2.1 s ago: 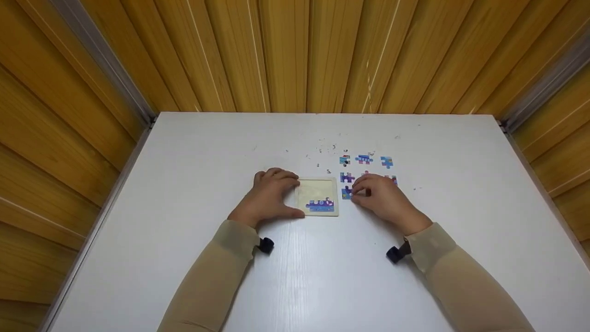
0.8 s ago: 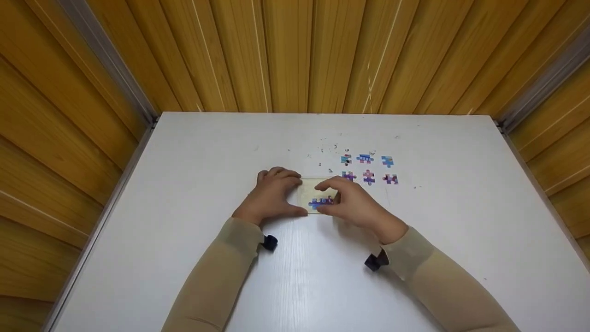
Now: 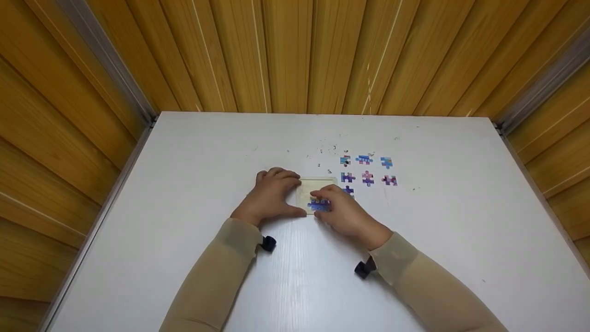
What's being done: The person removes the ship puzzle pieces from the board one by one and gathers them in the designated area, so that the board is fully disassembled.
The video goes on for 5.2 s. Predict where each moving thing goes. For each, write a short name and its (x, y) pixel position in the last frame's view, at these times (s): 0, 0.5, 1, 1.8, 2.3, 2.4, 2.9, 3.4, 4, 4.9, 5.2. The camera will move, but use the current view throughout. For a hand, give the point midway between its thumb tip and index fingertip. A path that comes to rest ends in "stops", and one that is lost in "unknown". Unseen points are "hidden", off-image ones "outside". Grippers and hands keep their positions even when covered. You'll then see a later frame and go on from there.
right hand: (318, 207) (320, 208) (320, 208) (322, 208) (323, 207) (323, 207) (323, 208) (323, 209) (325, 210) (326, 210) (330, 206)

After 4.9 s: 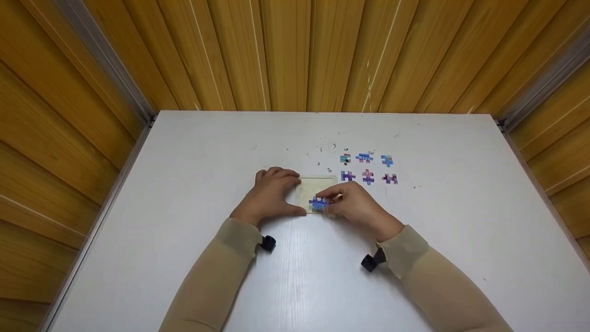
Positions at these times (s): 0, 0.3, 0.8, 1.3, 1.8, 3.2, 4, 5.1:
wide blue puzzle edge piece: (318, 204) (322, 200) (351, 192) (365, 188) (370, 188) (369, 193) stops
right hand: (326, 209) (330, 205) (357, 194) (373, 190) (382, 191) (381, 197) (376, 192) (329, 202)

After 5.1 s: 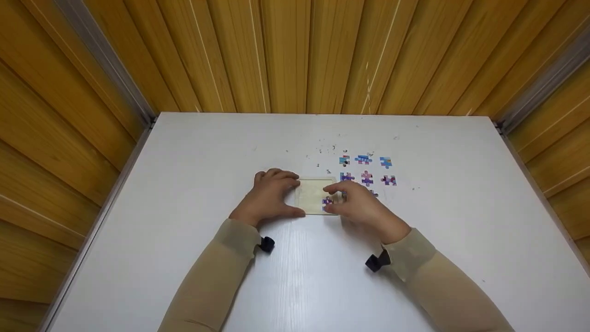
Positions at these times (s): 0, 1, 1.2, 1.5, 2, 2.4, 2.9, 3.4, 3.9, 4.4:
blue and purple puzzle corner piece: (327, 203) (327, 205) (327, 205) (327, 205) (327, 205) (328, 205) (326, 204) (327, 201) (345, 195) (379, 191)
right hand: (328, 203) (330, 207) (330, 208) (330, 208) (329, 208) (329, 209) (328, 204) (328, 203) (345, 198) (376, 193)

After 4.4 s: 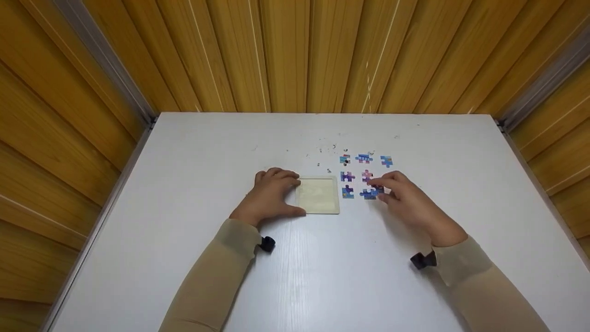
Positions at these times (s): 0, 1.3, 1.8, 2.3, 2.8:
blue and purple puzzle corner piece: (380, 190) (393, 190) (394, 197) stops
right hand: (377, 192) (394, 192) (395, 199) stops

